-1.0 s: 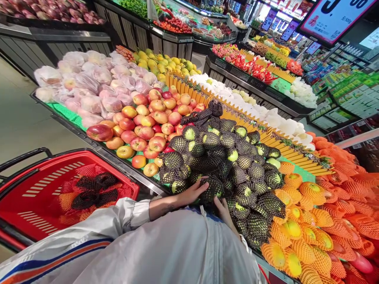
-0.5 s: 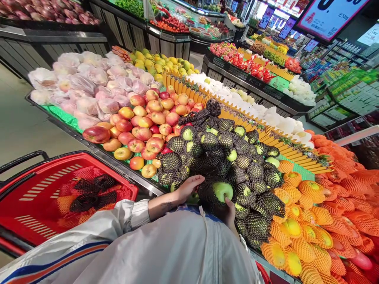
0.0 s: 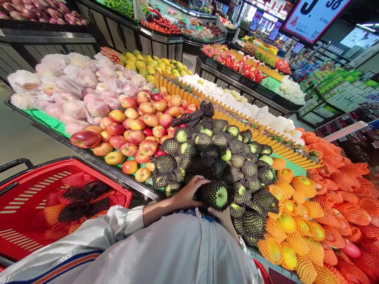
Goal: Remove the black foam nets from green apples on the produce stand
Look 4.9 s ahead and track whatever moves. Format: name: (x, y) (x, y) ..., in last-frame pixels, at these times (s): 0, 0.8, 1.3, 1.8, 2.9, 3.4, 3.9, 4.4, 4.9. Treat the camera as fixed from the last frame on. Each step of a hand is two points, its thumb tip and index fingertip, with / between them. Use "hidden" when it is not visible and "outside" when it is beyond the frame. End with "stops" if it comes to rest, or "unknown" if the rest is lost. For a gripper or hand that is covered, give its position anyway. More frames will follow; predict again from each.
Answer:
green apple in black foam net: (214, 195) (263, 200) (264, 187) (265, 174) stops
green apple: (266, 160) (266, 160) hidden hidden (201, 191) (203, 186) (198, 188) (198, 187) (191, 191)
black foam net: hidden hidden hidden hidden (193, 172) (186, 173) (194, 176) (198, 181) (190, 189)
left hand: (208, 207)/(211, 183) (204, 197)/(209, 182) (199, 187)/(205, 176) (197, 177)/(199, 166) (189, 178)/(190, 175) (183, 166)/(181, 169) (192, 174)/(192, 175) (197, 178)/(197, 179) (191, 174)/(190, 176)

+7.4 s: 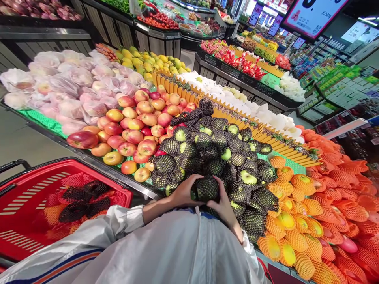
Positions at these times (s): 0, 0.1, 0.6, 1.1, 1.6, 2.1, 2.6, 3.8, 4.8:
green apple: (205, 189) (213, 189) (277, 150) (265, 147) (266, 153) (266, 153) (266, 153) (266, 153) hidden
black foam net: (206, 188) (213, 187) (277, 149) (265, 146) (266, 152) (266, 152) (266, 152) (266, 152) hidden
left hand: (204, 204)/(205, 179) (206, 203)/(208, 178) (202, 190)/(205, 175) (199, 182)/(204, 173) (201, 186)/(207, 178) (198, 187)/(204, 179) (198, 188)/(205, 180) (197, 187)/(204, 180) (195, 177)/(201, 171)
right hand: (210, 196)/(213, 178) (207, 195)/(218, 175) (269, 150)/(285, 146) (261, 147)/(271, 140) (232, 160)/(228, 149) (224, 156)/(226, 149) (226, 147)/(226, 136) (232, 166)/(230, 152) (240, 130)/(251, 122)

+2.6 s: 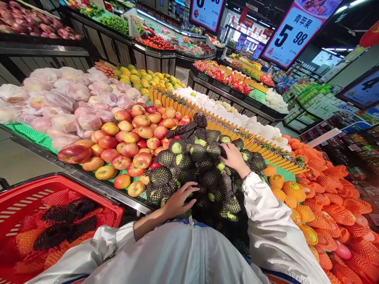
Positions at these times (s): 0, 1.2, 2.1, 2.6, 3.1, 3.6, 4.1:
green apple: hidden hidden (230, 135) (230, 135) (230, 134) (242, 114) (202, 195)
left hand: (194, 199)/(201, 191) (193, 199)/(200, 191) (191, 188)/(197, 182) (194, 190)/(200, 185) (192, 187)/(197, 181) (195, 186)/(200, 179) unknown
right hand: (220, 157)/(219, 147) (227, 176)/(224, 162) (233, 141)/(242, 133) unknown

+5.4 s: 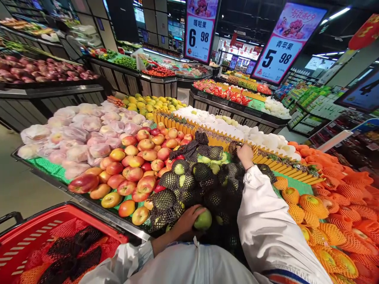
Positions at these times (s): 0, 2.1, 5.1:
green apple: (203, 219) (204, 255) (203, 232)
black foam net: (235, 148) (205, 225) (203, 218)
left hand: (202, 236)/(206, 210) (197, 219)/(200, 213) (186, 217)/(190, 212)

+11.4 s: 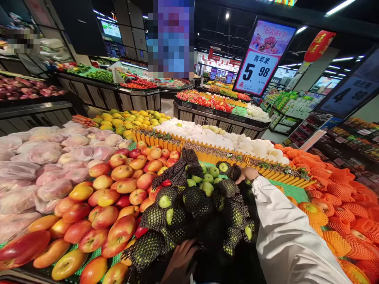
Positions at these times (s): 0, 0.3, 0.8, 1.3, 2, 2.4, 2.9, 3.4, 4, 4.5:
green apple in black foam net: (223, 167) (213, 165) (210, 155) (225, 167) hidden hidden hidden hidden hidden hidden
green apple: hidden hidden (213, 171) (213, 171) (223, 161) (219, 269) (199, 264) (196, 272) (194, 282) (194, 282)
black foam net: hidden hidden hidden hidden hidden hidden (225, 277) (230, 280) outside outside
left hand: (188, 261)/(200, 247) (189, 261)/(200, 247) (190, 261)/(200, 248) (189, 262)/(200, 248) (191, 259)/(200, 246) (195, 272)/(201, 246) (199, 283)/(200, 252) outside/(202, 252) outside outside/(199, 279)

